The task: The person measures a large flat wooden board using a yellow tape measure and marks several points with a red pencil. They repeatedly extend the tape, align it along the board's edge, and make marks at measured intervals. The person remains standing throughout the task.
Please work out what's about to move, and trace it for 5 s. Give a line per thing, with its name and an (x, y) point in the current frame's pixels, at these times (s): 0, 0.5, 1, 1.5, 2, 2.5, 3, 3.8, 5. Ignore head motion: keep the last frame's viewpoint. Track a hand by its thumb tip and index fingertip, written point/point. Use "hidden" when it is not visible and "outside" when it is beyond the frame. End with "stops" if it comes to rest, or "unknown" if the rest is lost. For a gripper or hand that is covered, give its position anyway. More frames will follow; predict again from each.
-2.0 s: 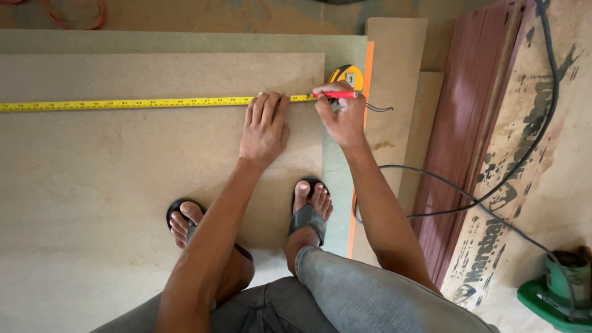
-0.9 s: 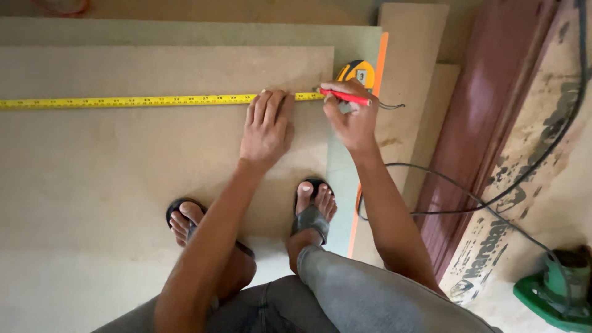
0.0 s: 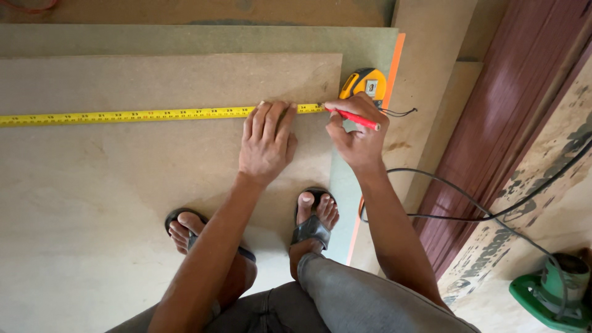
red pencil: (352, 117) (353, 117) (353, 116) (353, 116) (354, 116) (352, 116) (351, 116) (354, 108) (374, 88)
yellow tape measure: (364, 86) (364, 86) (364, 86) (364, 86) (364, 86) (364, 86) (364, 86) (364, 86) (357, 113)
right hand: (336, 114)/(331, 104) (336, 113)/(330, 103) (336, 113)/(330, 103) (336, 114)/(331, 104) (337, 113)/(330, 102) (335, 113)/(329, 103) (336, 114)/(329, 103) (339, 107)/(335, 97) (339, 104)/(361, 74)

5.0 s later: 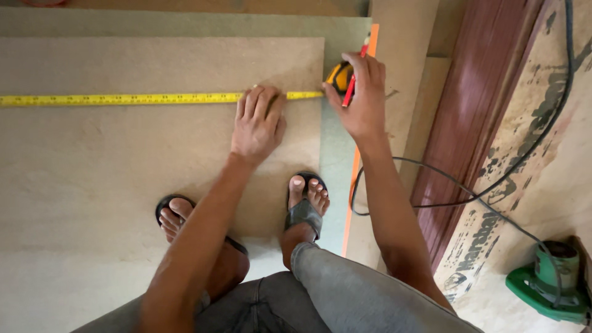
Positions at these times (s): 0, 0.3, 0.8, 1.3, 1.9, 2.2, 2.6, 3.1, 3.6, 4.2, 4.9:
red pencil: (357, 69) (369, 91) (341, 172) (353, 45) (349, 35) (346, 38) (345, 33) (350, 28) stops
left hand: (280, 116)/(282, 95) (282, 115)/(284, 101) (285, 117)/(286, 103) (289, 117)/(290, 102) (289, 118)/(290, 103) (288, 118)/(290, 103) (288, 118)/(289, 103) (286, 118)/(288, 103) (284, 110)/(286, 96) (286, 116)/(288, 100) (286, 116)/(288, 102)
right hand: (326, 86)/(345, 56) (332, 115)/(350, 67) (302, 154)/(325, 72) (313, 81)/(348, 25) (313, 72)/(341, 20) (314, 75)/(339, 20) (321, 76)/(335, 19) (310, 64)/(343, 10) (327, 245)/(314, 128) (312, 72)/outside (314, 56)/(341, 3)

